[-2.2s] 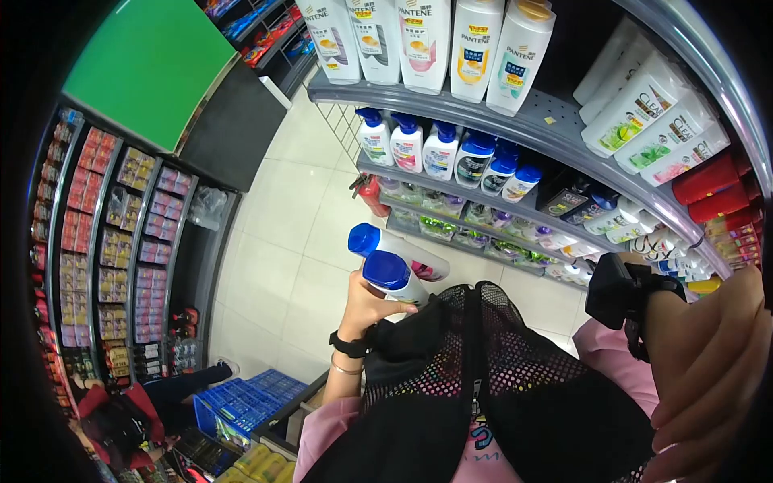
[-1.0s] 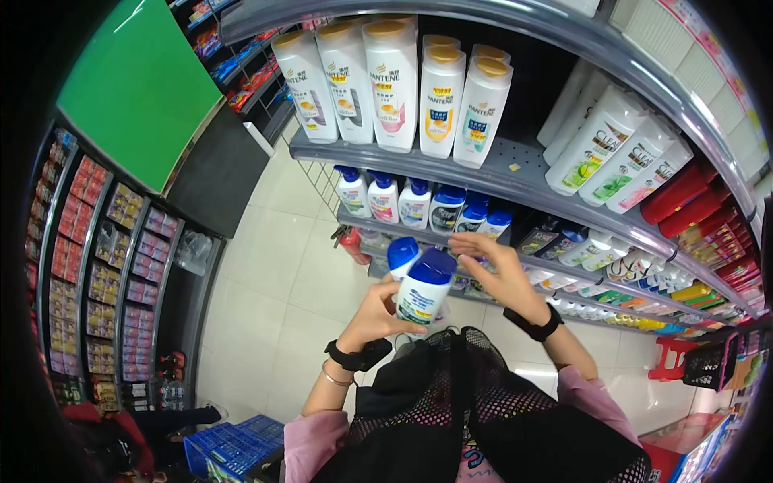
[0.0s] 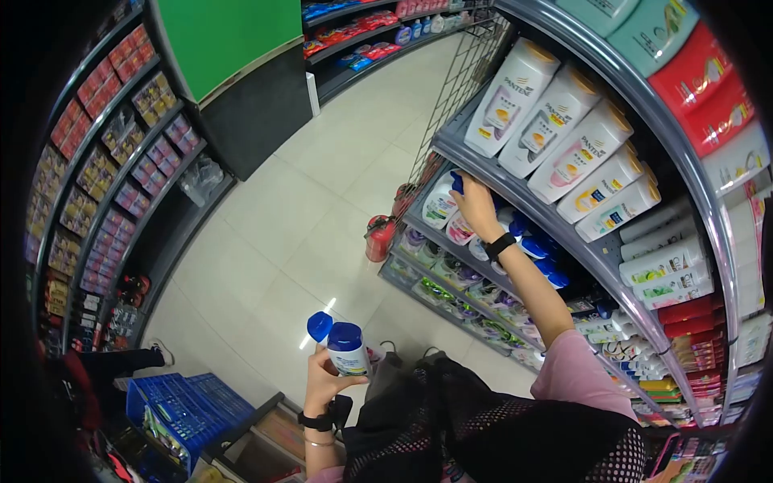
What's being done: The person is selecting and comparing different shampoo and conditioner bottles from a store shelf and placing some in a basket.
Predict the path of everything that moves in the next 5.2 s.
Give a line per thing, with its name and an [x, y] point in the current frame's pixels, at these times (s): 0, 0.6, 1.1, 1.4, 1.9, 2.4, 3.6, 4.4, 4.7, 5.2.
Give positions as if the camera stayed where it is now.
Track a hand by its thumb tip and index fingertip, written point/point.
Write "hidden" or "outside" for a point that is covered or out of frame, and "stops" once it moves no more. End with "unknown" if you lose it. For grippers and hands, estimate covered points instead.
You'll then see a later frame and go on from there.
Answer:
white shampoo bottle with dark blue cap and green label: [348, 350] [346, 335] [361, 325] [366, 325] [369, 327] [368, 333] [379, 326] [383, 333] [390, 330] [385, 333]
white shampoo bottle with blue cap and pink label: [325, 331] [321, 317] [335, 306] [340, 306] [343, 309] [340, 316] [351, 306] [357, 311] [366, 307] [359, 312]
white pump bottle with blue label: [482, 246] [482, 246] [482, 246] [482, 246] [482, 246] [482, 246] [482, 246] [482, 246] [494, 235] [494, 235]
left hand: [369, 381]/[356, 351] [364, 365]/[352, 338] [379, 355]/[367, 329] [384, 356]/[371, 326] [389, 357]/[374, 325] [387, 362]/[371, 331] [395, 358]/[383, 327] [400, 364]/[391, 336] [405, 362]/[398, 333] [402, 366]/[392, 337]
right hand: [452, 195]/[461, 171] [451, 186]/[459, 163] [448, 182]/[456, 160] [444, 182]/[451, 161] [470, 174]/[472, 175] [463, 165]/[463, 162] [486, 215]/[492, 187] [490, 212]/[501, 192] [516, 227]/[525, 204] [513, 235]/[522, 207]

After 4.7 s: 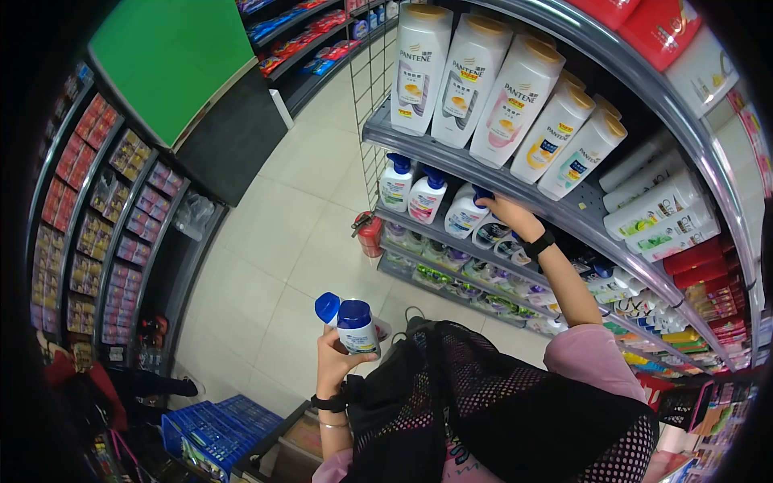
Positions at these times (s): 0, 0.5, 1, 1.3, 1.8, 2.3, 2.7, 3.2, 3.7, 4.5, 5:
white shampoo bottle with blue cap and pink label: [330, 310] [325, 316] [315, 317] [322, 310] [323, 308] [327, 309] [328, 311] [336, 306] [342, 302] [330, 307] [330, 305]
right hand: [478, 199]/[482, 173] [478, 208]/[482, 177] [470, 205]/[478, 177] [474, 201]/[484, 180] [494, 188]/[497, 176] [485, 183]/[488, 178] [486, 185]/[489, 175] [465, 198]/[476, 174] [511, 229]/[517, 196] [495, 225]/[502, 197] [521, 210]/[526, 193]

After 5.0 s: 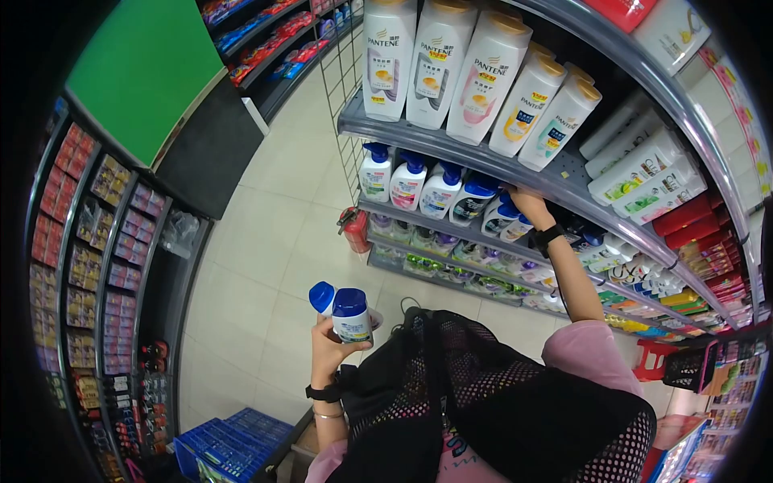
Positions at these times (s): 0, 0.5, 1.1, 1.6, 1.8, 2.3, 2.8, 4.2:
white shampoo bottle with dark blue cap and green label: [351, 316] [344, 319] [345, 325] [338, 339] [340, 341] [340, 341] [336, 339] [391, 318]
white shampoo bottle with blue cap and pink label: [324, 301] [316, 306] [317, 314] [310, 331] [312, 332] [312, 332] [307, 328] [366, 301]
left hand: [370, 345]/[357, 319] [364, 349]/[352, 323] [364, 354]/[351, 330] [362, 365]/[344, 344] [362, 367]/[345, 345] [362, 366]/[343, 342] [359, 364]/[342, 340] [405, 348]/[396, 323]
right hand: [504, 186]/[508, 169] [495, 180]/[497, 173] [511, 170]/[511, 162] [505, 166]/[505, 154] [504, 167]/[503, 156] [504, 167]/[506, 156] [511, 189]/[518, 172] [521, 204]/[524, 184]

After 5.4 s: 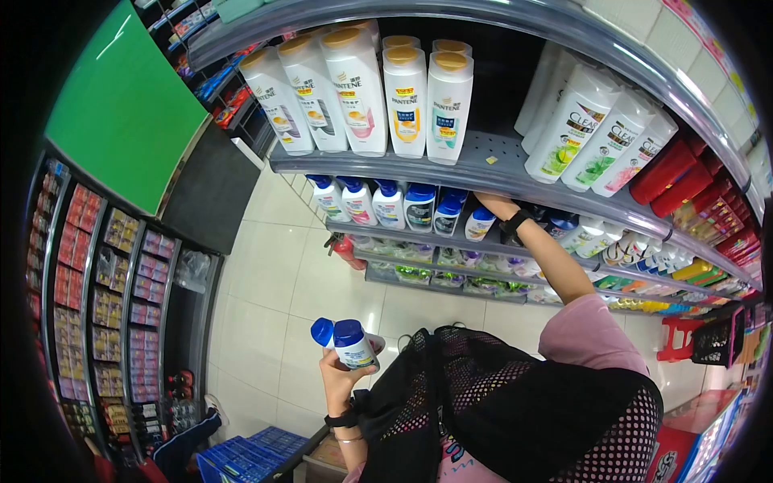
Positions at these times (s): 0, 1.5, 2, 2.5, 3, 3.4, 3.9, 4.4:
white shampoo bottle with dark blue cap and green label: [354, 344] [355, 347] [357, 345] [362, 340] [366, 332] [365, 310] [421, 284] [515, 290]
white shampoo bottle with blue cap and pink label: [325, 334] [326, 336] [328, 333] [335, 327] [338, 318] [338, 298] [398, 265] [466, 266]
left hand: [375, 367]/[360, 348] [378, 371]/[363, 350] [379, 370]/[364, 349] [383, 365]/[369, 344] [385, 360]/[373, 336] [385, 343]/[373, 317] [422, 322]/[419, 292] [469, 285]/[477, 269]
right hand: [472, 177]/[471, 169] [458, 185]/[460, 171] [458, 187]/[461, 171] [480, 209]/[485, 191] [475, 219]/[479, 200] [474, 221]/[478, 200] [457, 279]/[454, 249] [528, 288]/[539, 264]

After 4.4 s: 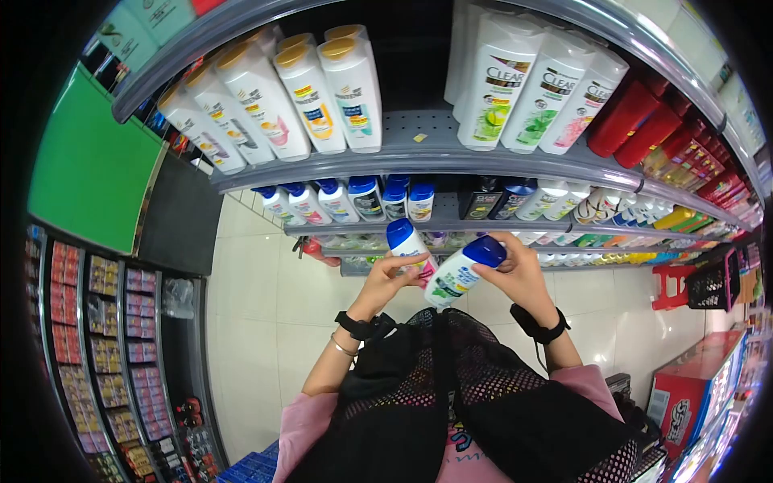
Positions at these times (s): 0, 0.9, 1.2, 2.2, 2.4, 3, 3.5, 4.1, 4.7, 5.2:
white shampoo bottle with dark blue cap and green label: [463, 272] [443, 191] [441, 188] hidden hidden hidden hidden hidden hidden hidden
white shampoo bottle with blue cap and pink label: [412, 252] [322, 319] [318, 325] [317, 319] [319, 319] [322, 312] [322, 310] [336, 301] stops
left hand: [418, 271]/[425, 254] [324, 328]/[283, 301] [320, 336]/[279, 312] [321, 330]/[279, 307] [322, 330]/[281, 306] [325, 324]/[285, 297] [325, 321]/[285, 291] [341, 313]/[304, 279] [340, 312]/[302, 279] [337, 316]/[299, 284]
right hand: [476, 268]/[486, 239] [439, 187]/[450, 169] [437, 174]/[439, 162] [437, 177]/[431, 169] [437, 180]/[430, 174] [432, 187]/[433, 178] [442, 187]/[443, 181] [424, 194]/[419, 181] [424, 192]/[417, 179] [447, 188]/[434, 168]

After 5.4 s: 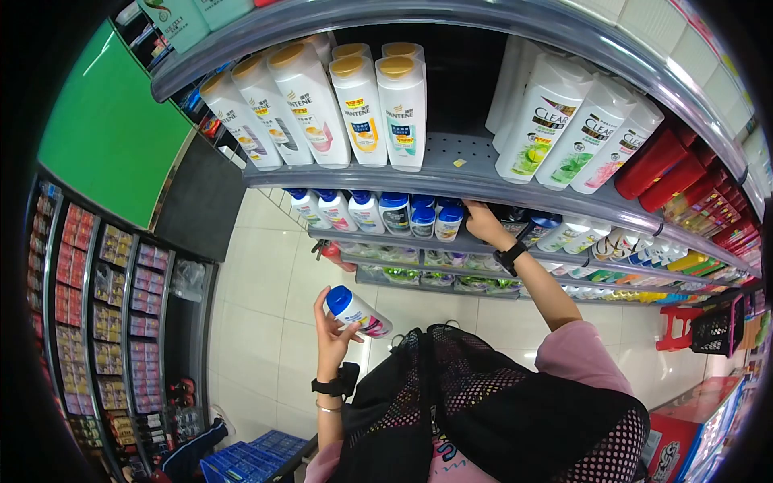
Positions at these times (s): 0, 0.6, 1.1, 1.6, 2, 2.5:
white shampoo bottle with blue cap and pink label: [356, 313] [418, 281] [475, 250] [467, 213] hidden hidden
left hand: [359, 324]/[326, 288] [415, 297]/[413, 243] [426, 288]/[430, 259] [328, 341]/[329, 332] [317, 354]/[320, 351] [320, 356]/[324, 355]
right hand: [472, 217]/[458, 193] [432, 292]/[429, 264] [477, 253]/[486, 240] [470, 205]/[472, 201] [462, 180]/[464, 167] [461, 178]/[462, 167]

